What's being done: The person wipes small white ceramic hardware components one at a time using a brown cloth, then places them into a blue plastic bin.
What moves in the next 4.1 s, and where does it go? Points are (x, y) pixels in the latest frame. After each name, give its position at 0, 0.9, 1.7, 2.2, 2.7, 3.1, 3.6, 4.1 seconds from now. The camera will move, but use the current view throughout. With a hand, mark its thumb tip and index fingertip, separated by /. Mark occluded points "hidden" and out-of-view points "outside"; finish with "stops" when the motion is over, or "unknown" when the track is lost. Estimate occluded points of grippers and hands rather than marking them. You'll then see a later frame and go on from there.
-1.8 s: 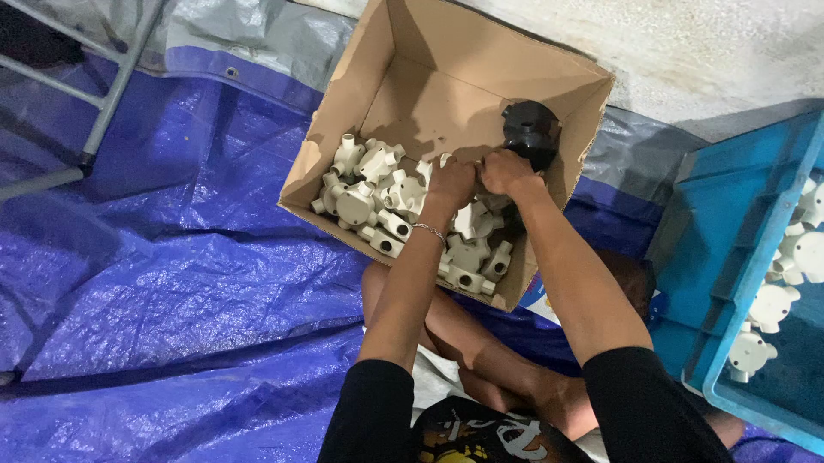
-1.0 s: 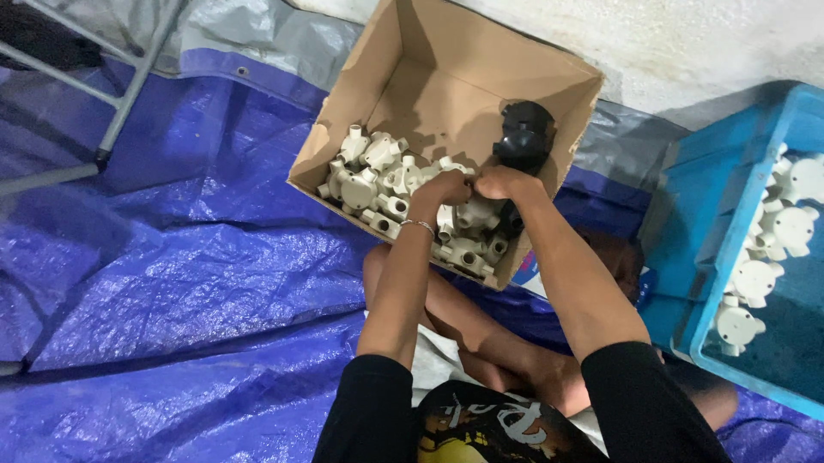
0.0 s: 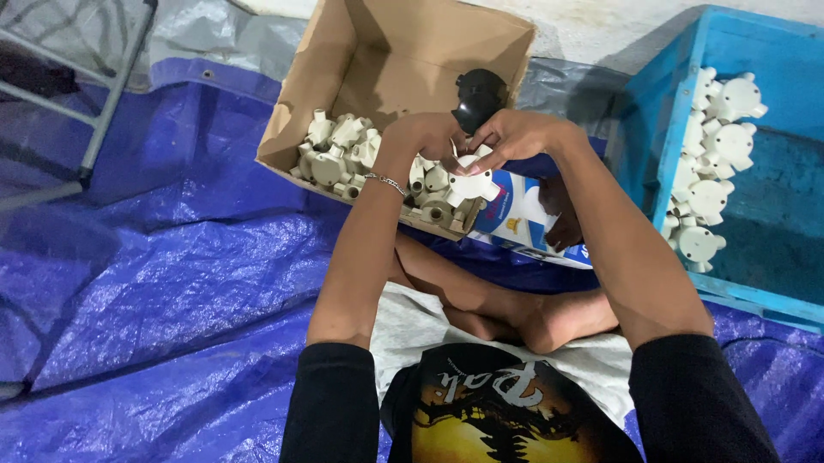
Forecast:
white round ceramic junction component: (472, 183) (548, 208) (547, 212) (542, 207) (541, 211) (539, 210) (537, 213) hidden
brown cloth: (560, 216) (572, 218) (581, 222) (575, 197) stops
left hand: (462, 177)/(461, 157) (534, 202)/(525, 192) (534, 227)/(542, 193) (539, 231)/(546, 194) (533, 233)/(546, 196) (526, 225)/(543, 195) (530, 226)/(543, 195) (525, 221)/(538, 194)
right hand: (469, 176)/(467, 155) (534, 209)/(544, 186) (581, 207)/(575, 183) (562, 221)/(563, 210) (561, 224)/(565, 209) (556, 225)/(559, 212) (561, 213)/(559, 201) (538, 224)/(539, 212)

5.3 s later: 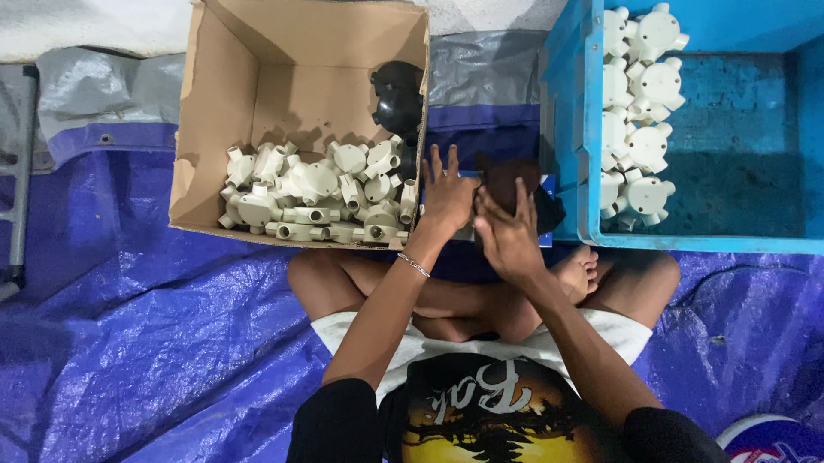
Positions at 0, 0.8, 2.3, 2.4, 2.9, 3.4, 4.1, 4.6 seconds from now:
right hand: (477, 220)/(475, 200) (483, 216)/(478, 202) (501, 211)/(499, 191) (486, 224)/(482, 205) (484, 232)/(484, 213) (504, 217)/(503, 199) (519, 208)/(516, 194) (504, 210)/(501, 196)

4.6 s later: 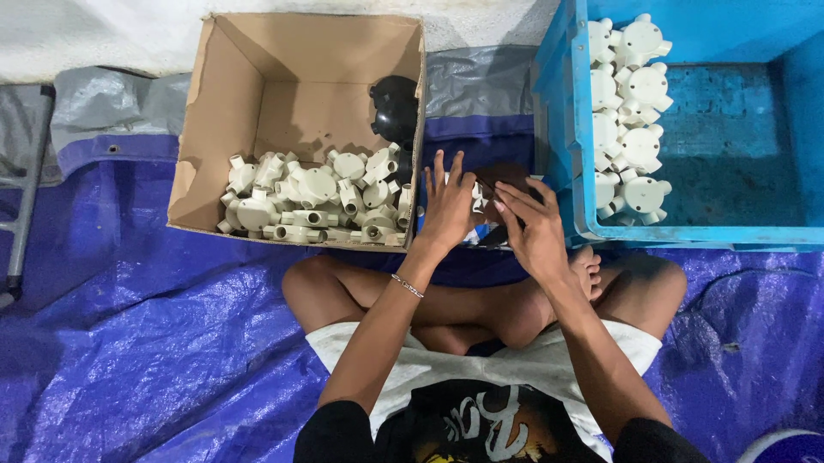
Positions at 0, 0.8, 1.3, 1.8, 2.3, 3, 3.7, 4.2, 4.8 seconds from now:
white round ceramic junction component: (479, 198) (479, 196) (481, 198) (482, 202) (484, 219) (485, 213) (483, 213) (489, 211) (474, 212)
brown cloth: (505, 186) (509, 187) (507, 187) (510, 189) (513, 207) (506, 186) (509, 188) (542, 226) (505, 202)
left hand: (483, 219)/(472, 178) (471, 216)/(482, 190) (470, 212)/(478, 191) (475, 217)/(480, 193) (471, 232)/(475, 198) (484, 237)/(476, 193) (485, 237)/(476, 191) (483, 235)/(476, 193) (477, 230)/(474, 186)
right hand: (499, 201)/(495, 187) (498, 220)/(492, 204) (498, 214)/(492, 198) (495, 209)/(491, 192) (536, 177)/(532, 174) (501, 195)/(495, 195) (513, 234)/(502, 200) (564, 220)/(544, 202) (477, 224)/(482, 208)

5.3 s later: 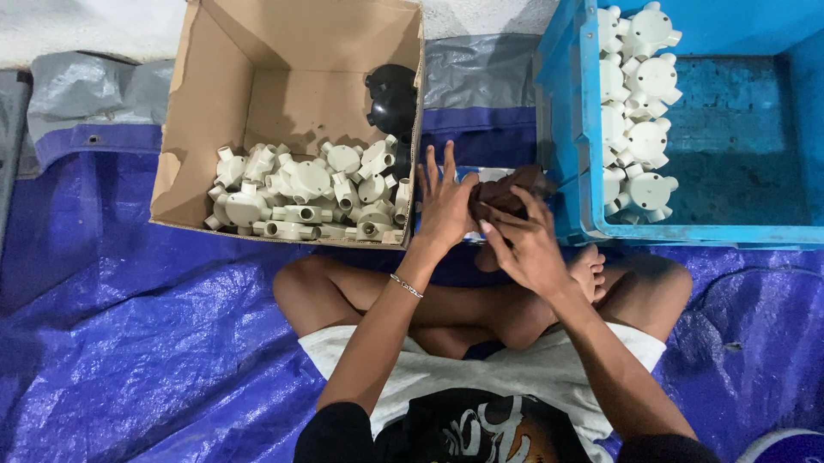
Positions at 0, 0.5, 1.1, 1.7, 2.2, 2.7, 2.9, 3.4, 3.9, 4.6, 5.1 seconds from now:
brown cloth: (506, 198) (512, 187) (508, 181) (509, 180) (509, 176) (511, 179) (507, 182) (508, 181) (502, 180) (508, 177) (506, 175)
left hand: (476, 224)/(474, 182) (486, 227)/(478, 185) (484, 223)/(476, 182) (495, 227)/(477, 181) (490, 224)/(478, 184) (487, 225)/(477, 184) (470, 222)/(476, 184) (469, 217)/(477, 184) (478, 220)/(478, 182) (487, 223)/(486, 183) (486, 223)/(482, 186)
right hand: (484, 224)/(485, 226) (501, 214)/(503, 223) (484, 216)/(480, 213) (505, 214)/(498, 206) (505, 207)/(496, 203) (499, 213)/(492, 207) (506, 220)/(493, 214) (500, 210)/(498, 193) (472, 233)/(480, 221) (487, 220)/(497, 193) (486, 216)/(493, 191)

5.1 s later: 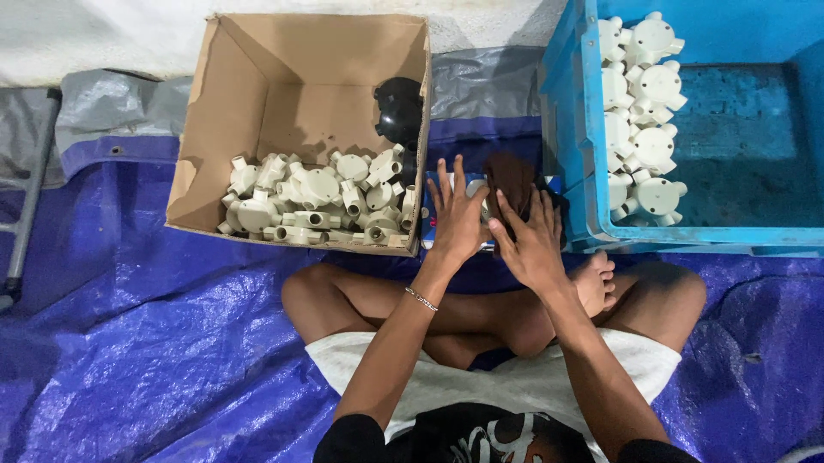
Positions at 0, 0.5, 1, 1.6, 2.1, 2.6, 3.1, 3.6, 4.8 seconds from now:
brown cloth: (511, 181) (511, 191) (511, 182) (498, 184) (502, 184) (530, 195) (514, 185) (512, 184) (523, 189)
left hand: (492, 230)/(487, 193) (503, 235)/(492, 178) (499, 222)/(478, 198) (476, 219)/(478, 203) (483, 217)/(480, 198) (491, 217)/(482, 194) (494, 226)/(494, 199) (494, 215)/(484, 196) (502, 211)/(485, 194)
right hand: (492, 222)/(499, 198) (498, 219)/(520, 182) (512, 217)/(505, 195) (500, 231)/(494, 204) (500, 233)/(494, 210) (562, 204)/(552, 173) (492, 189)/(496, 178) (517, 220)/(513, 206) (527, 223)/(515, 202)

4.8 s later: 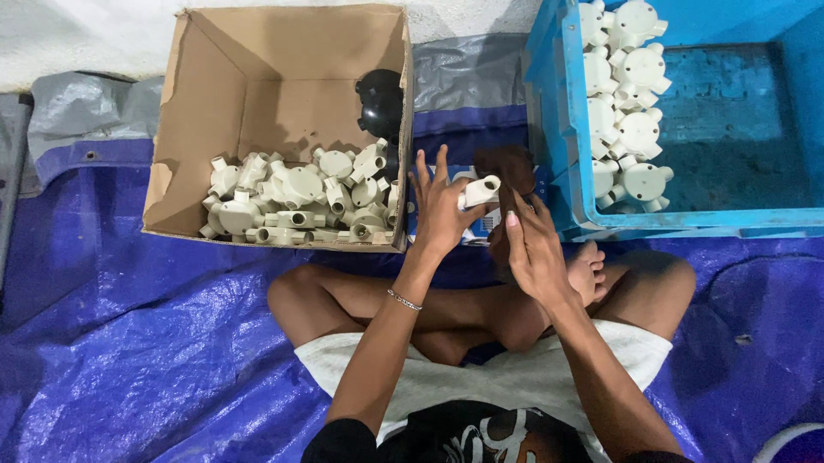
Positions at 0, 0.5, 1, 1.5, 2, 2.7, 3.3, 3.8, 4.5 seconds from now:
white round ceramic junction component: (479, 192) (486, 190) (472, 208) (478, 191) (468, 197) (476, 195) (480, 205) (474, 204) (468, 204)
left hand: (489, 203)/(471, 186) (487, 209)/(474, 187) (477, 215)/(474, 197) (485, 202)/(471, 182) (476, 206)/(474, 188) (493, 205)/(469, 207) (483, 233)/(466, 190) (482, 232)/(474, 192) (476, 224)/(472, 184)
right hand: (512, 214)/(499, 193) (536, 213)/(521, 175) (478, 194)/(476, 180) (509, 204)/(504, 183) (479, 206)/(479, 181) (523, 206)/(498, 201) (549, 200)/(526, 180) (492, 222)/(486, 212) (479, 214)/(471, 204)

